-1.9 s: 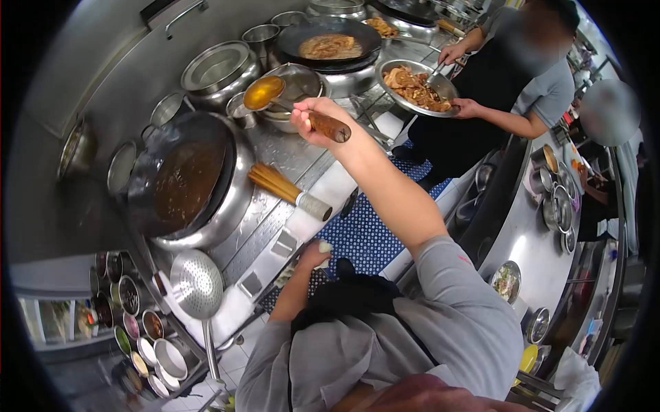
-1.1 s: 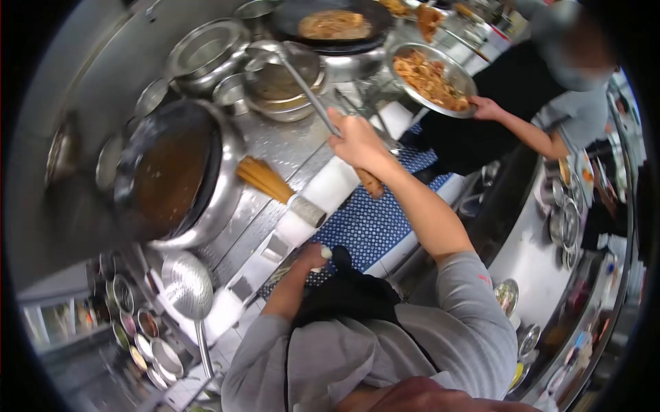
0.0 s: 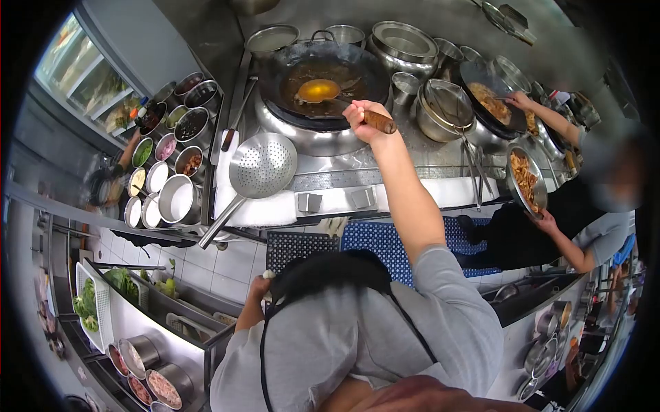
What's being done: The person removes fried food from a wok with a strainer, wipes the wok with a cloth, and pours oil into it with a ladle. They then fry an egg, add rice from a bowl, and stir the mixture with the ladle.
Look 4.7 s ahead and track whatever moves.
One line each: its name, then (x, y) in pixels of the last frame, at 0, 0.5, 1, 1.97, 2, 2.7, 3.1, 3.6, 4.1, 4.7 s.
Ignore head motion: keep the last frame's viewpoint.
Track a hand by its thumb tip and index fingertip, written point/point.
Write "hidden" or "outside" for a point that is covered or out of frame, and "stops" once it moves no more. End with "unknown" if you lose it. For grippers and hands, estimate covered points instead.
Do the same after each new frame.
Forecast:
steel ladle with wooden handle: (340, 103) (387, 89) (464, 116) (465, 141) (465, 139) (462, 129) (462, 125) (451, 70) (374, 26) (348, 26)
white cloth: (268, 276) (272, 267) (288, 256) (344, 136) (337, 133) (308, 144) (305, 145) (314, 125) stops
left hand: (273, 286)/(268, 281) (278, 279)/(277, 277) (294, 261)/(294, 259) (354, 138)/(346, 116) (346, 134)/(340, 114) (308, 130)/(311, 129) (305, 132)/(309, 134) (303, 105)/(316, 114) (315, 109)/(320, 113) (318, 112)/(319, 112)
right hand: (356, 101)/(356, 105) (403, 93)/(398, 96) (470, 124)/(470, 128) (464, 169)/(468, 169) (465, 170)/(468, 168) (461, 158)/(465, 160) (458, 153)/(462, 154) (451, 95)/(451, 96) (380, 40)/(383, 44) (353, 31)/(349, 37)

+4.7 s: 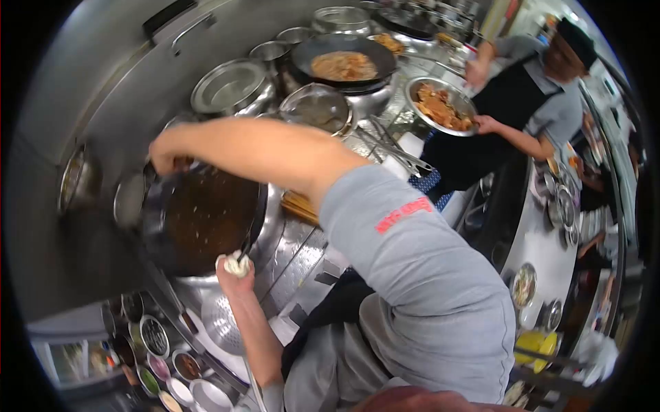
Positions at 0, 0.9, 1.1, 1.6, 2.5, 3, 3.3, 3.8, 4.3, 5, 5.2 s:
steel ladle with wooden handle: (165, 165) (191, 126) (219, 106) (268, 74) (297, 58) (301, 59) (304, 58) (312, 58) (317, 57) (311, 55) (312, 54)
large black wok: (201, 214) (210, 197) (221, 186) (240, 159) (241, 131) (242, 129) (242, 127) (245, 123) (246, 121) (244, 115) (245, 112)
white cloth: (237, 266) (253, 257) (262, 247) (282, 215) (282, 174) (281, 173) (281, 171) (281, 169) (282, 165) (286, 157) (286, 154)
left hand: (225, 255)/(226, 255) (241, 246)/(243, 246) (251, 235)/(252, 236) (271, 201)/(274, 204) (275, 156)/(277, 159) (274, 154)/(276, 157) (274, 154)/(276, 157) (276, 152)/(276, 154) (276, 146)/(276, 150) (282, 137)/(282, 143) (284, 137)/(282, 141)
right hand: (174, 166)/(178, 174) (208, 121)/(213, 122) (234, 102)/(241, 103) (283, 78)/(291, 79) (306, 69)/(311, 72) (312, 68)/(315, 74) (314, 69)/(317, 74) (321, 69)/(330, 74) (326, 68)/(333, 74) (322, 71)/(324, 72) (323, 69)/(325, 71)

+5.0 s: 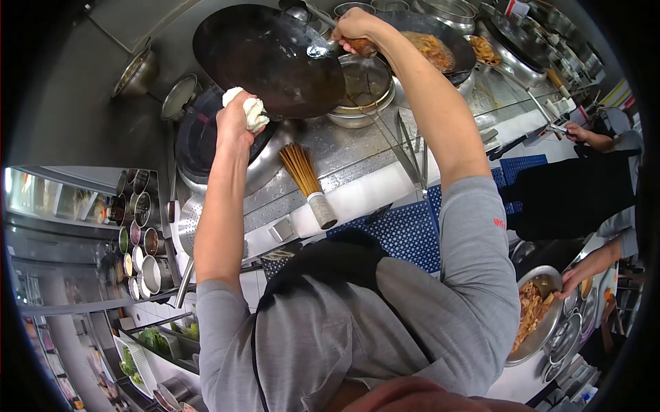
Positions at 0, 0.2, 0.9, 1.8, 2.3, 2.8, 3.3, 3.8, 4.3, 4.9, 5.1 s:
steel ladle with wooden handle: (325, 19) (326, 17) (281, 26) (225, 205) (362, 333) (526, 378) (580, 316) (583, 314) (590, 322) (584, 330) (575, 345)
large black wok: (268, 62) (270, 59) (255, 77) (222, 124) (229, 125) (228, 117) stops
white cloth: (251, 109) (252, 107) (230, 143) (199, 190) (207, 192) (251, 162) (323, 123) (381, 120) (398, 120) (372, 125) (339, 128)
left hand: (251, 91)/(252, 96) (254, 91)/(255, 95) (227, 127)/(226, 130) (192, 179)/(194, 180) (194, 180)/(203, 179) (246, 149)/(259, 138) (326, 102)/(329, 94) (391, 103)/(385, 93) (409, 106)/(403, 95) (382, 109)/(376, 96) (345, 112)/(345, 99)
right hand: (334, 36)/(336, 39) (335, 35)/(338, 38) (298, 44)/(303, 42) (237, 262)/(244, 267) (306, 381)/(314, 379) (483, 380)/(481, 382) (565, 321)/(564, 322) (575, 321)/(572, 324) (586, 330)/(583, 331) (579, 341)/(576, 340) (568, 360)/(565, 354)

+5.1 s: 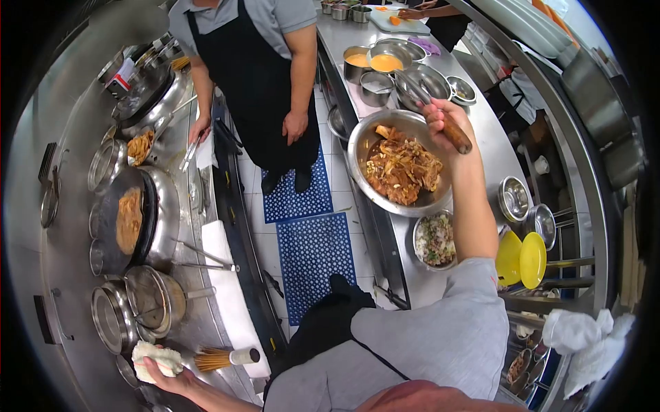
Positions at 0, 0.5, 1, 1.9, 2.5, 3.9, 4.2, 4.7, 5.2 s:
steel ladle with wooden handle: (415, 90) (348, 306) outside outside outside outside outside outside outside
white cloth: (157, 360) outside outside outside outside hidden (286, 356) (326, 410) outside
left hand: (144, 359)/(140, 348) outside outside outside outside (285, 353)/(281, 346) (292, 358)/(288, 353) (326, 408)/(324, 408) outside
right hand: (433, 99)/(425, 104) (413, 341)/(386, 322) outside outside outside outside outside/(190, 411) outside outside/(196, 410)

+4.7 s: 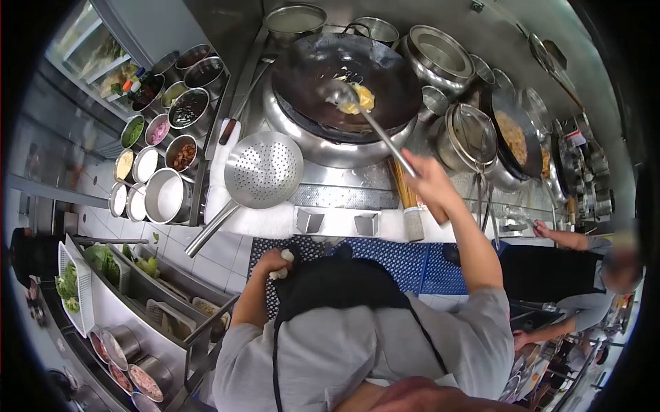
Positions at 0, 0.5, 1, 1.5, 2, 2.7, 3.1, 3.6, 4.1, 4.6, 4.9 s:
steel ladle with wooden handle: (384, 137) (388, 126) (370, 110) (384, 113) (366, 108) (387, 126) (379, 155) (405, 126) (374, 114) (366, 110) (383, 115)
large black wok: (346, 84) (346, 84) (342, 83) (347, 88) (347, 83) (346, 85) (349, 88) (346, 101) (346, 84) stops
white cloth: (283, 263) (269, 263) (339, 136) (349, 144) (341, 135) (345, 136) (341, 136) (340, 189) (342, 133) (343, 138) (343, 139)
left hand: (290, 267)/(282, 258) (272, 266)/(278, 253) (338, 115)/(346, 124) (347, 127)/(352, 130) (339, 120)/(342, 124) (343, 123)/(349, 124) (336, 120)/(342, 123) (344, 171)/(346, 168) (342, 120)/(346, 123) (343, 122)/(348, 128) (344, 121)/(349, 128)
right hand: (407, 180)/(405, 153) (392, 162)/(395, 143) (374, 140)/(376, 124) (391, 151)/(398, 131) (371, 133)/(374, 117) (393, 173)/(401, 150) (403, 199)/(398, 168) (419, 169)/(425, 139) (383, 133)/(385, 126) (380, 129)/(377, 128) (389, 138)/(390, 132)

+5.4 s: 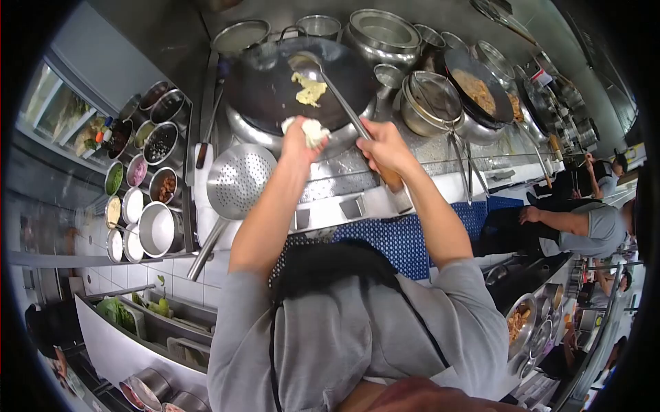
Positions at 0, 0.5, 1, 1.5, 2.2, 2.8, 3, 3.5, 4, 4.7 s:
steel ladle with wooden handle: (345, 108) (350, 127) (365, 95) (328, 105) (337, 108) (326, 97) (318, 102) (338, 104) (354, 108) (346, 95)
large black wok: (300, 84) (299, 88) (300, 103) (299, 85) (303, 82) (285, 79) (284, 81) (293, 83) (298, 86) (300, 86)
white cloth: (309, 131) (303, 132) (315, 179) (304, 129) (302, 132) (304, 132) (303, 132) (304, 133) (308, 124) (310, 161)
left hand: (305, 116)/(312, 116) (300, 122)/(309, 120) (315, 164)/(315, 161) (301, 117)/(304, 119) (300, 117)/(306, 122) (302, 116)/(308, 121) (300, 116)/(307, 122) (302, 115)/(308, 122) (297, 113)/(307, 112) (307, 150)/(311, 147)
right hand: (360, 143)/(358, 124) (386, 159)/(371, 133) (393, 148)/(392, 117) (341, 122)/(343, 111) (346, 127)/(346, 115) (338, 114)/(341, 109) (331, 119)/(333, 113) (342, 126)/(350, 113) (377, 148)/(377, 120) (366, 124)/(367, 99)

